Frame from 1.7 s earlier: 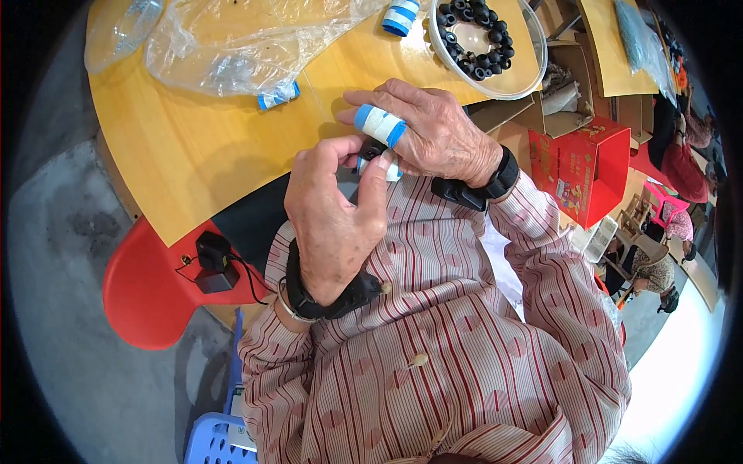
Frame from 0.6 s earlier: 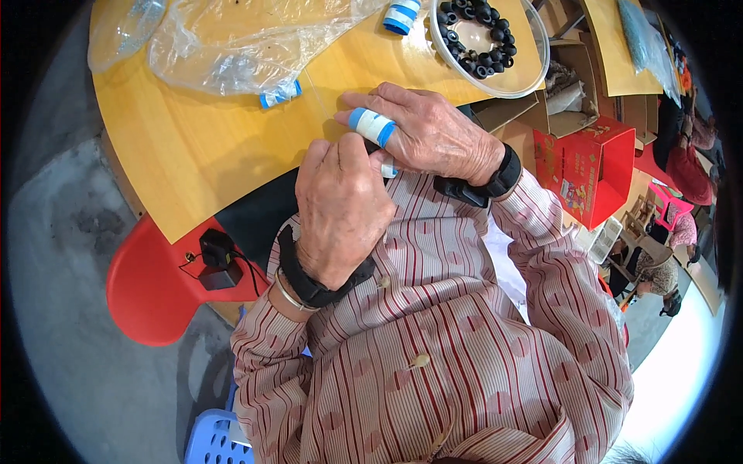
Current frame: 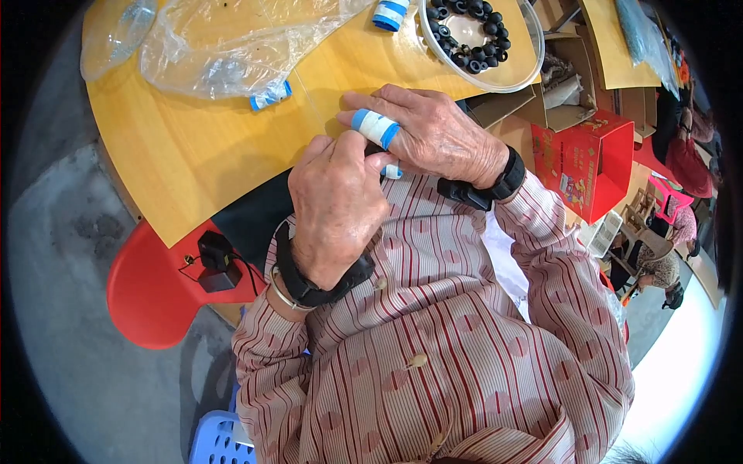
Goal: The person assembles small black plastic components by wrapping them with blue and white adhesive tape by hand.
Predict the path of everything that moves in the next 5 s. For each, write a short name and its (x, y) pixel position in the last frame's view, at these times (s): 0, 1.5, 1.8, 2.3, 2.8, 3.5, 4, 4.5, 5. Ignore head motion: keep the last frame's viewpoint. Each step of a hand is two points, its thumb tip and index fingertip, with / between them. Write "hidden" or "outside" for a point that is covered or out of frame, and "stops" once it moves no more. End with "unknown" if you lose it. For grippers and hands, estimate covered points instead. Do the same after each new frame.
small black plastic cap: (373, 148) (360, 173) (368, 147) (357, 138) (340, 129) (352, 146) (363, 143) (363, 153) (384, 164)
left hand: (376, 158)/(361, 161) (368, 203)/(362, 130) (369, 176)/(332, 99) (336, 133)/(354, 137) (340, 136)/(339, 127) (344, 149)/(358, 147) (364, 152)/(350, 129) (375, 167)/(347, 144) (394, 176)/(368, 156)
right hand: (366, 168)/(363, 120) (367, 184)/(383, 155) (357, 162)/(335, 115) (345, 163)/(312, 93) (365, 142)/(345, 47) (376, 135)/(344, 103) (385, 137)/(361, 92) (397, 128)/(358, 87) (424, 134)/(341, 114)

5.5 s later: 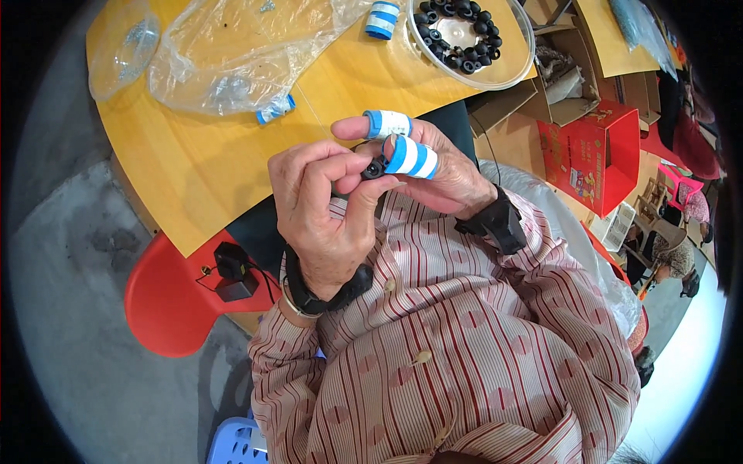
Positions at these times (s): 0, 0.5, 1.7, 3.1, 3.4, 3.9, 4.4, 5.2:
small black plastic cap: (374, 169) (390, 186) (408, 136) hidden hidden hidden hidden hidden
left hand: (379, 173)/(355, 160) (402, 194)/(378, 176) (418, 145)/(410, 132) (260, 20)/(256, 14) (270, 24)/(262, 19) (251, 33)/(252, 17) (248, 39)/(249, 30) (243, 40)/(238, 36)
right hand: (406, 151)/(337, 132) (410, 158)/(339, 144) (426, 193)/(409, 185) (407, 164)/(390, 153) (402, 173)/(386, 160) (396, 168)/(380, 154) (390, 162)/(379, 150) (390, 161)/(374, 149)

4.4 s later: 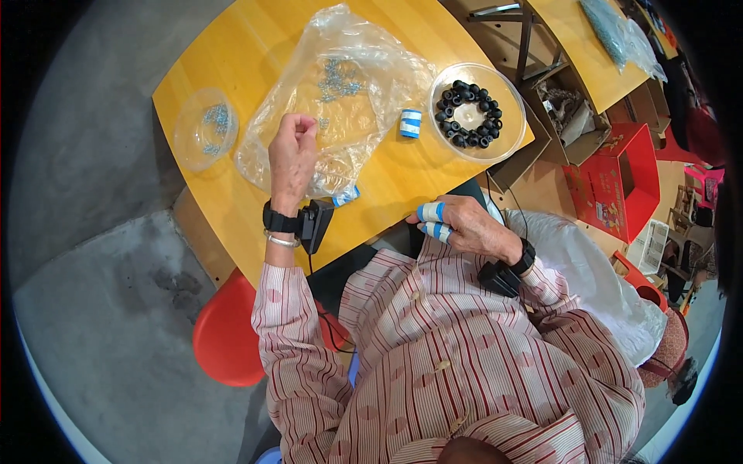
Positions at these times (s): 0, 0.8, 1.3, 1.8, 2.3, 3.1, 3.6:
left hand: (312, 133)/(311, 125) (308, 135)/(304, 131) (320, 144)/(310, 135) (298, 153)/(298, 143) (300, 149)/(302, 130) (293, 142)/(296, 125) (361, 170)/(365, 159)

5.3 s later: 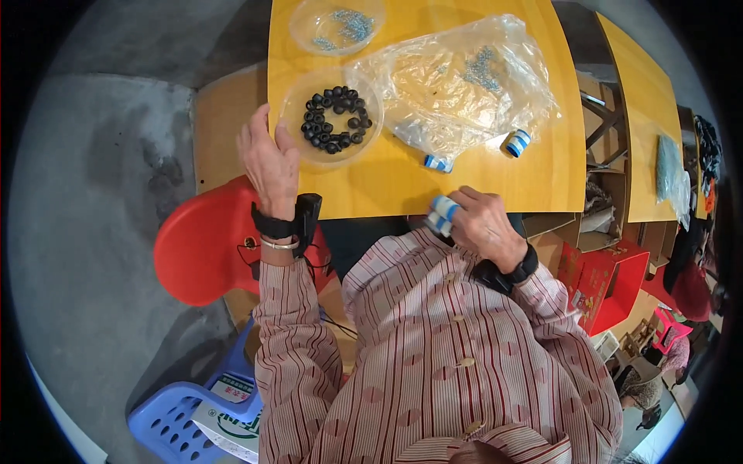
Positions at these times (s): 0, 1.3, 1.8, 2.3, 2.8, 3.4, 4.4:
left hand: (280, 125)/(271, 106) (454, 243)/(461, 211) (453, 219)/(457, 213) (454, 222)/(456, 209) (457, 225)/(470, 193) (439, 225)/(444, 203) (324, 142)/(323, 126)
right hand: (445, 221)/(442, 209) (440, 218)/(435, 182) (442, 218)/(440, 171) (440, 217)/(428, 183) (439, 255)/(427, 227) (444, 250)/(438, 225) (478, 208)/(468, 196)

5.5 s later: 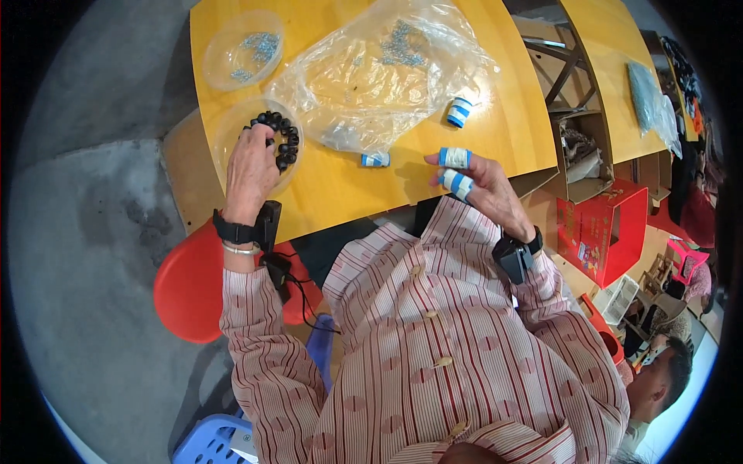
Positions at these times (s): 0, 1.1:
left hand: (270, 146)/(268, 132) (341, 175)/(332, 166)
right hand: (445, 176)/(429, 165) (357, 96)/(343, 80)

